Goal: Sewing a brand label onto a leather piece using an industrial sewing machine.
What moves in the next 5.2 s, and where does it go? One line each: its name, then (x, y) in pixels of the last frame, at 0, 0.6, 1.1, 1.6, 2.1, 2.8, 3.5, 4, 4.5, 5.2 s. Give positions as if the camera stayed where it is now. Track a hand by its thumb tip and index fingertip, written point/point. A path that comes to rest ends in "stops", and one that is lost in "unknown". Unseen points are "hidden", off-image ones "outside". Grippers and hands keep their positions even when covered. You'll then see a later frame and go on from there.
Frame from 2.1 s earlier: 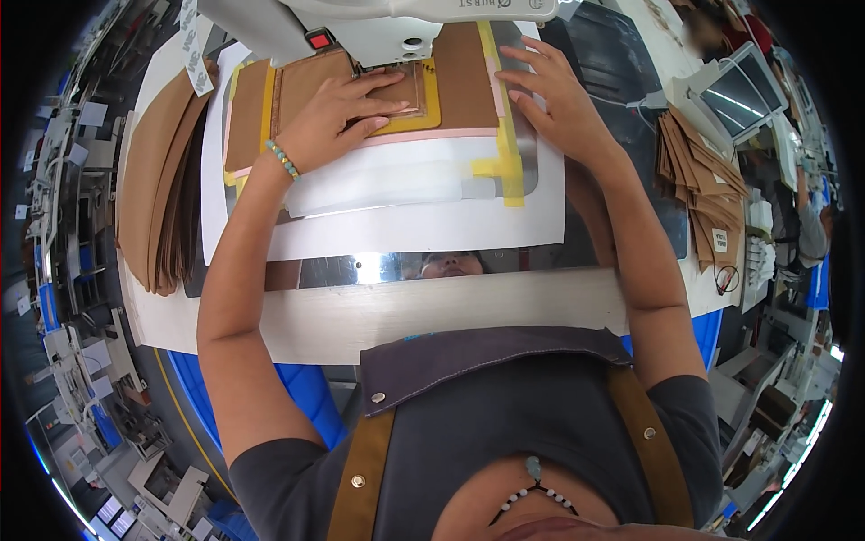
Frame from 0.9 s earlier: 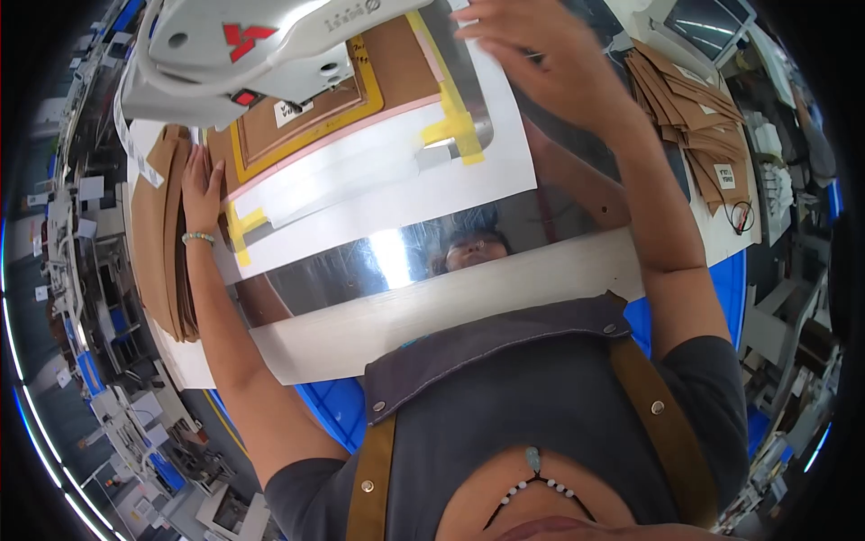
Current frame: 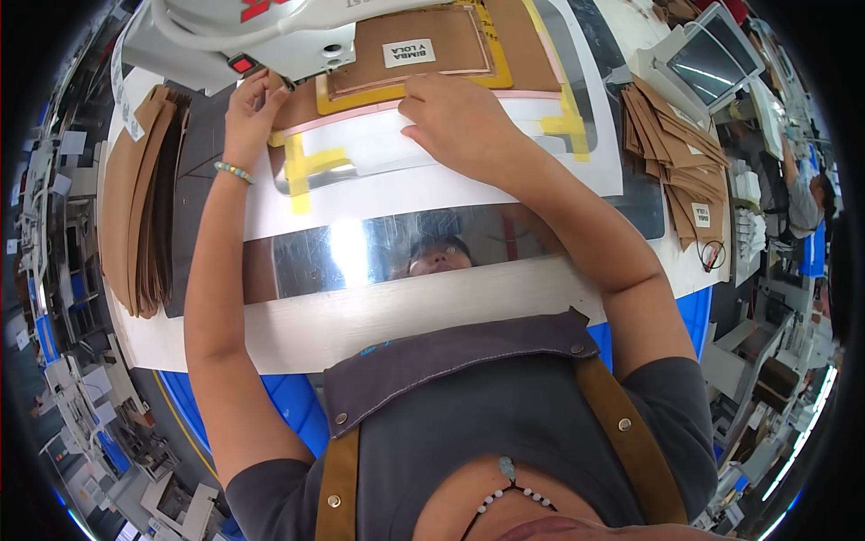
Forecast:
brown leather panel with sewn label: (403, 60) (343, 68) (172, 349) (250, 383) (192, 403) hidden hidden hidden hidden hidden
thin white backing sheet: hidden (429, 139) (374, 154) (358, 154) (375, 127) (371, 55) (365, 66) stops
left hand: (288, 87)/(281, 86) (216, 101)/(221, 95) (192, 423)/(170, 415) (279, 439)/(269, 431) (158, 278)/(149, 255) (292, 146)/(288, 133) (308, 153)/(299, 119) (298, 152)/(292, 124) unknown
right hand: (414, 128)/(414, 114) (406, 127)/(412, 122) (382, 124)/(382, 118) (380, 120)/(380, 114) (376, 88)/(379, 91) (394, 56)/(397, 55) (338, 86)/(337, 84) (435, 74)/(433, 70) (436, 72)/(437, 71) (425, 55)/(425, 59)

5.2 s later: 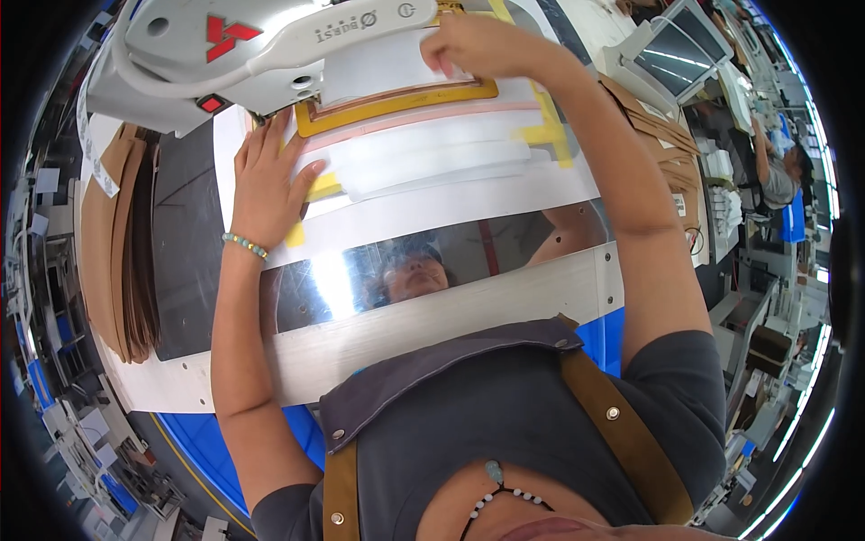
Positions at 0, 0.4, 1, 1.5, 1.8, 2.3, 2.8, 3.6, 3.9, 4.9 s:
large brown leather panel: hidden hidden (104, 263) (95, 245) (116, 230) (133, 234) (139, 222) (181, 206) (186, 208) (379, 66)
left hand: (315, 161)/(302, 127) (323, 158)/(309, 123) (146, 168)/(137, 155) (90, 201)/(89, 200) (140, 201)/(140, 196) (191, 191)/(190, 184) (118, 185)/(110, 173) (165, 220)/(139, 201) (192, 311)/(187, 292) (270, 168)/(285, 137)
right hand: (452, 56)/(451, 59) (420, 62)/(403, 72) (482, 49)/(451, 43) (479, 53)/(456, 51) (453, 79)/(431, 80) (361, 151)/(333, 154) (223, 169)/(217, 165) (290, 172)/(282, 167) (308, 173)/(301, 171) (525, 111)/(524, 107)

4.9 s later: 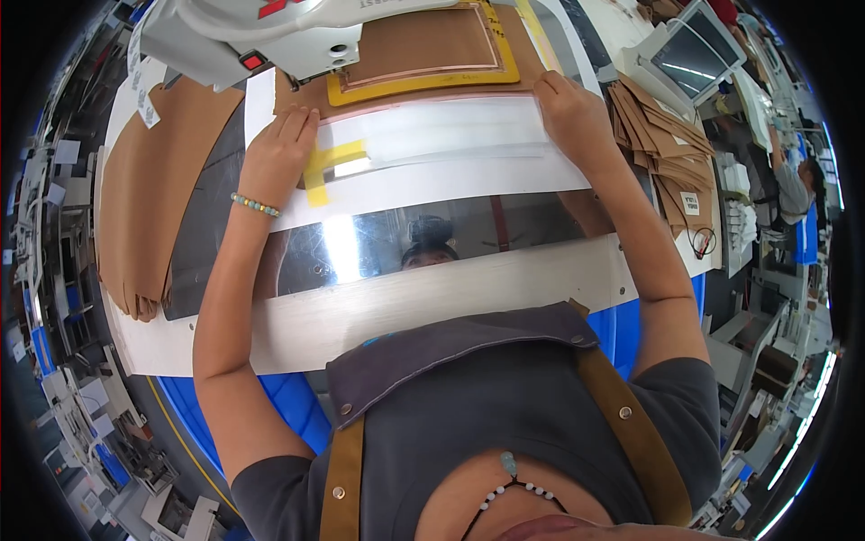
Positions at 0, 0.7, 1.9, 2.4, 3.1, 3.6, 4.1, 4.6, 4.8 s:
large brown leather panel: (406, 51) (421, 52) stops
left hand: (296, 139)/(313, 111) (319, 149)/(316, 111) (308, 153)/(299, 112) (293, 145)/(287, 116) (297, 152)/(292, 123) (288, 153)/(288, 125) stops
right hand: (542, 100)/(541, 96) (533, 119)/(547, 84) (556, 89)/(550, 56) (557, 113)/(544, 83) (556, 115)/(547, 86) (549, 119)/(543, 89) (550, 119)/(546, 90) (619, 87)/(618, 67) (690, 83)/(690, 73)

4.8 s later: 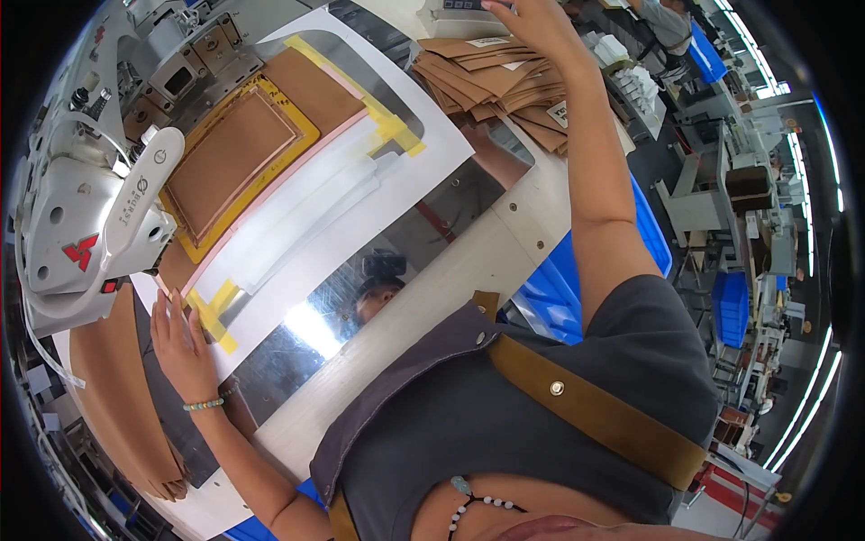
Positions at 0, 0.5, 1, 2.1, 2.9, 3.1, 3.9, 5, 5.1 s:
small brown pocket piece with brand label: (473, 47) (459, 35) (228, 166) (226, 170) (225, 160) (227, 154) (242, 167) (266, 217) (262, 218)
left hand: (188, 315)/(174, 293) (187, 322)/(170, 298) (181, 287)/(170, 256) (179, 218)/(179, 195) (162, 214)/(164, 192) (166, 212)/(167, 190) (160, 236)/(155, 216) (225, 278)/(223, 249) (232, 265)/(227, 234)
right hand: (485, 3)/outside (472, 24)/(466, 20) (226, 145)/(221, 150) (216, 225)/(203, 239) (214, 215)/(202, 229) (212, 213)/(201, 226) (212, 203)/(196, 215) (293, 144)/(270, 149) (317, 137)/(291, 137)

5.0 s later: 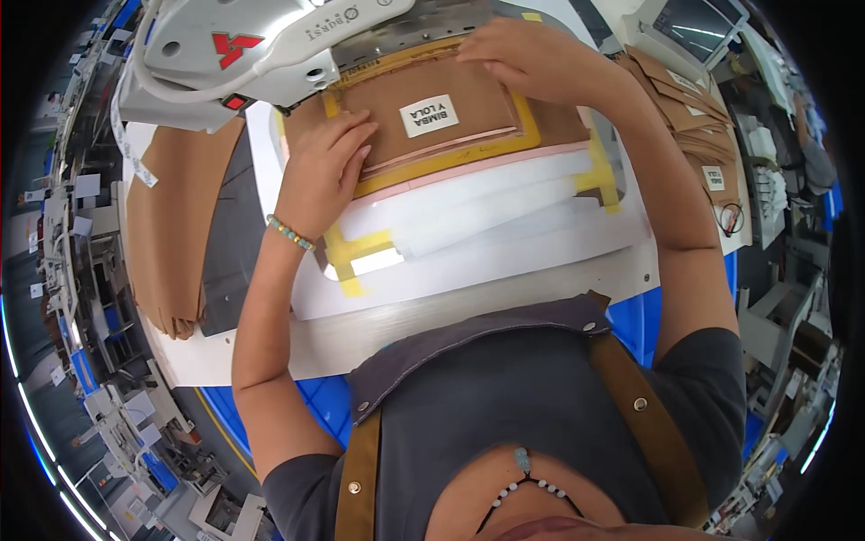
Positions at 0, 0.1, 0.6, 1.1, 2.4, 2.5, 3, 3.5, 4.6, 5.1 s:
small brown pocket piece with brand label: (428, 115) (423, 114) (423, 115) (418, 117) (347, 134) (340, 136) (307, 152) (294, 159) (292, 148) (288, 123)
left hand: (358, 150)/(370, 123) (369, 142)/(380, 111) (378, 141)/(379, 105) (382, 141)/(381, 101) (378, 140)/(385, 106) (376, 140)/(382, 107) (354, 142)/(357, 111) (326, 181)/(335, 149) (340, 187)/(355, 153) (334, 156)/(345, 124)
right hand: (489, 65)/(461, 58) (512, 71)/(485, 58) (503, 93)/(468, 68) (508, 92)/(462, 71) (426, 109)/(408, 95) (420, 111)/(403, 98) (465, 107)/(441, 93) (424, 131)/(396, 121) (446, 96)/(419, 83) (461, 74)/(443, 64)

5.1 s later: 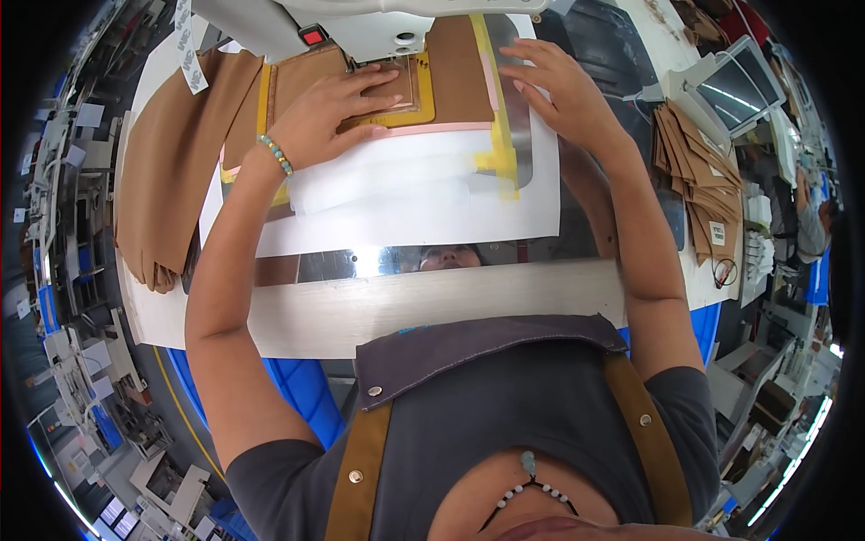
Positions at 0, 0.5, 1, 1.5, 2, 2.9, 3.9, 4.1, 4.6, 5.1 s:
large brown leather panel: (351, 84) (351, 84) (351, 84) (351, 84) (351, 84) (278, 69) (262, 381) (260, 386) (261, 381) hidden
small brown pocket piece with brand label: (346, 81) (349, 67) (345, 68) (345, 68) (345, 68) hidden (272, 381) (272, 383) (274, 382) hidden
thin white backing sheet: hidden hidden hidden hidden hidden (455, 120) (497, 128) (498, 131) (535, 114) (469, 51)
left hand: (378, 130)/(396, 101) (377, 99)/(392, 74) (233, 113)/(235, 89) (214, 119)/(215, 98) (228, 95)/(224, 79) (258, 48)/(254, 40) (261, 422)/(246, 417) (260, 432)/(241, 423) (215, 382)/(200, 383) (362, 156)/(367, 115)
right hand: (523, 85)/(507, 71) (524, 85)/(508, 74) (526, 85)/(512, 72) (559, 111)/(544, 93) (474, 128)/(470, 112) (463, 119)/(465, 111) (493, 109)/(491, 102) (492, 110)/(491, 105) (520, 75)/(514, 74) (496, 43)/(492, 43)

